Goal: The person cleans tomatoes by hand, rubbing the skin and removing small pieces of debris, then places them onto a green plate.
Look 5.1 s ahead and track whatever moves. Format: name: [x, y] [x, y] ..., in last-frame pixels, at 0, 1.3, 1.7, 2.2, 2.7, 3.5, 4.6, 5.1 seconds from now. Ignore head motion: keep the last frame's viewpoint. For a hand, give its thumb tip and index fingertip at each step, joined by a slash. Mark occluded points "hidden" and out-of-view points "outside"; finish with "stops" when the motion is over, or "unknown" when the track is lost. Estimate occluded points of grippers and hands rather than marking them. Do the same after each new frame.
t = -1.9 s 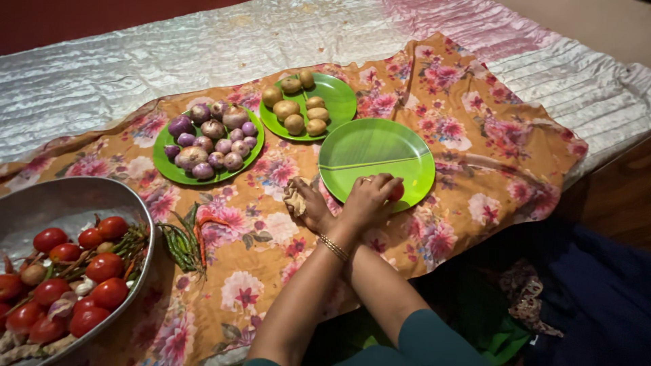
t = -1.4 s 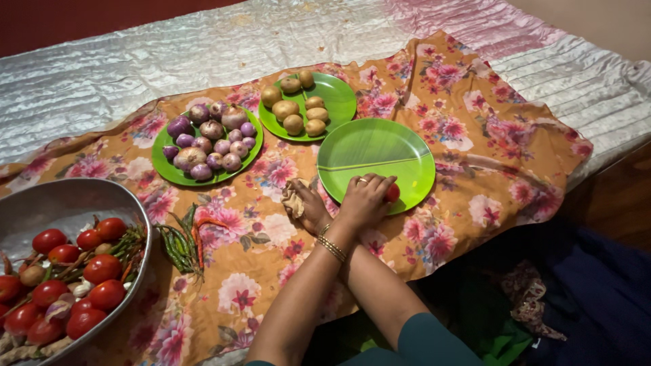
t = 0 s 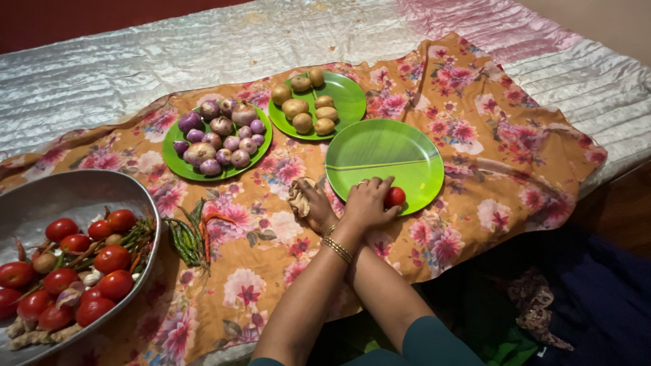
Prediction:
red tomato: [95, 311] [95, 311] [95, 311] [95, 311] [95, 311] [90, 304] [294, 197] [291, 194]
left hand: [399, 210]/[390, 176] [394, 207]/[387, 177] [358, 246]/[356, 233] [146, 300]/[130, 290] [97, 307]/[79, 317] [115, 304]/[76, 293] [296, 213]/[290, 185] [299, 208]/[285, 183]
right hand: [301, 180]/[296, 187] [293, 189]/[290, 194] [286, 195]/[288, 198] [282, 204]/[284, 202] [278, 207]/[279, 205] [280, 209]/[281, 207] [289, 208]/[294, 186] [300, 183]/[291, 186]

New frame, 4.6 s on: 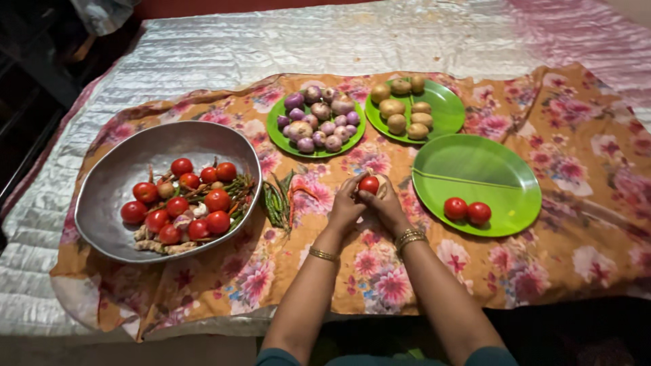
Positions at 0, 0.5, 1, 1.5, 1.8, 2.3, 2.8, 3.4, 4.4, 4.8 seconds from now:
red tomato: [368, 185] [365, 182] [360, 181] [361, 184] [358, 186] [362, 178] [363, 182] [362, 187] [358, 187] [358, 193]
small crumpled beige wiping cloth: [381, 189] [379, 184] [376, 180] [372, 183] [370, 181] [381, 179] [373, 179] hidden [369, 184] [374, 188]
left hand: [366, 200]/[367, 173] [369, 197]/[361, 171] [364, 186]/[356, 167] [359, 199]/[358, 169] [366, 200]/[360, 169] [359, 186]/[357, 168] [355, 185]/[358, 175] [370, 198]/[361, 176] [363, 201]/[360, 174] [365, 206]/[359, 176]
right hand: [362, 193]/[369, 175] [377, 173]/[366, 175] [376, 170]/[367, 174] [353, 190]/[358, 176] [365, 178]/[361, 177] [375, 174]/[368, 173] [363, 181]/[360, 177] [376, 174]/[365, 180] [354, 191]/[365, 167] [365, 184]/[359, 184]

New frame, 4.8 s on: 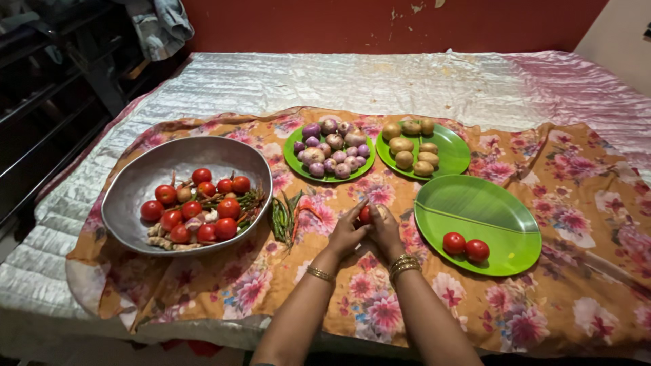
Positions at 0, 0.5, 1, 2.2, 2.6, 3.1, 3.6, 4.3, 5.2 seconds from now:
red tomato: [364, 215] [370, 215] [382, 218] [348, 201] [362, 209] [371, 200] [371, 205] [375, 211] [367, 209]
small crumpled beige wiping cloth: [379, 211] [380, 216] [374, 226] hidden [391, 194] [377, 198] [383, 201] hidden [379, 203]
left hand: [370, 228]/[367, 199] [362, 216]/[366, 203] [386, 234]/[376, 208] [356, 211]/[344, 197] [373, 218]/[361, 198] [365, 215]/[364, 194] [374, 220]/[369, 196] [382, 229]/[373, 198] [367, 222]/[369, 194]
right hand: [371, 207]/[366, 208] [363, 219]/[371, 205] [399, 205]/[386, 206] [353, 181]/[352, 193] [383, 189]/[389, 189] [358, 206]/[368, 189] [376, 194]/[370, 198] [385, 196]/[376, 202] [372, 199]/[372, 196]

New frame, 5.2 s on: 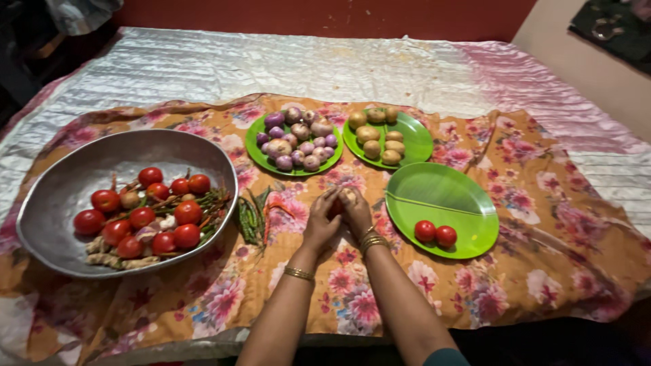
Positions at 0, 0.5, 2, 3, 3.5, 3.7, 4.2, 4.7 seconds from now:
small crumpled beige wiping cloth: [349, 196] [345, 200] [355, 199] [338, 206] [359, 198] [357, 199] stops
left hand: [338, 217]/[339, 188] [337, 220]/[338, 192] [342, 216]/[337, 190] [346, 218]/[343, 195] [344, 219]/[341, 192] [349, 218]/[342, 195] [332, 200]/[336, 192] [335, 204]/[339, 193]
right hand: [342, 193]/[341, 189] [335, 202]/[334, 197] [343, 201]/[341, 193] [353, 204]/[356, 193] [347, 199]/[346, 192] [352, 194]/[345, 196] [355, 192]/[344, 194] [346, 197]/[341, 196]

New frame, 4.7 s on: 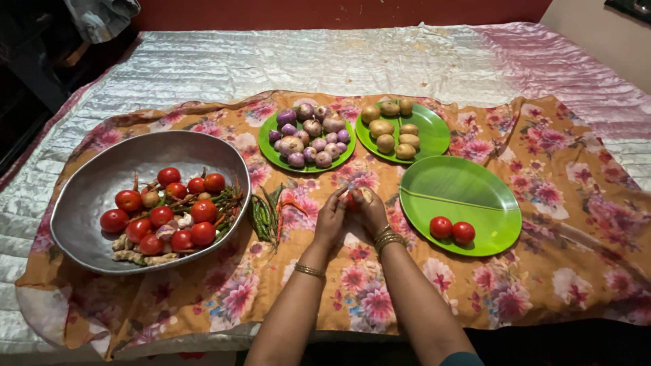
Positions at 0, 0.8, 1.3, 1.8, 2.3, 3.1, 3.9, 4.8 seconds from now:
left hand: [344, 200]/[349, 188] [357, 209]/[346, 189] [356, 211]/[348, 188] [359, 213]/[354, 190] [349, 202]/[350, 190] [349, 216]/[351, 188] [346, 198]/[349, 188] [359, 211]/[353, 189]
right hand: [356, 193]/[351, 191] [368, 185]/[357, 189] [358, 189]/[351, 186] [365, 187]/[356, 191] [366, 185]/[357, 190] [349, 195]/[351, 187] [367, 184]/[359, 186] [361, 188]/[353, 189]

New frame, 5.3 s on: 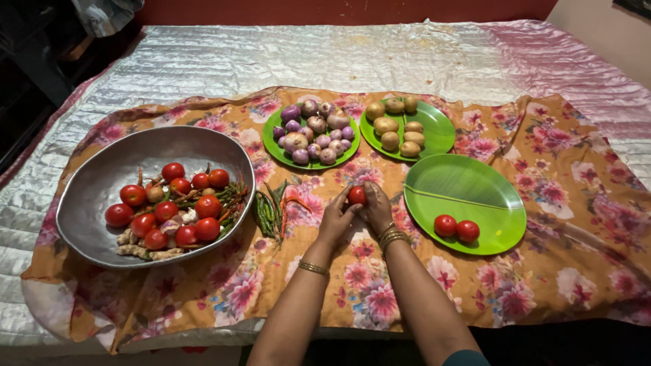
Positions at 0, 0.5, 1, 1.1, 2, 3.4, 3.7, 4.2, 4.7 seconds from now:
red tomato: [356, 196] [355, 193] [347, 194] [347, 194] [354, 195] [361, 200] [361, 202] [361, 205] [416, 199]
left hand: [360, 207]/[354, 185] [354, 201]/[348, 181] [355, 201]/[347, 181] [354, 200]/[344, 179] [343, 193]/[348, 187] [360, 203]/[358, 200] [358, 203]/[358, 199] [356, 204]/[358, 200] [419, 211]/[408, 189]
right hand: [370, 184]/[359, 188] [368, 184]/[361, 184] [356, 191]/[357, 187] [358, 191]/[358, 187] [348, 200]/[351, 186] [376, 184]/[363, 193] [375, 184]/[362, 192] [371, 185]/[363, 193] [359, 197]/[360, 185]

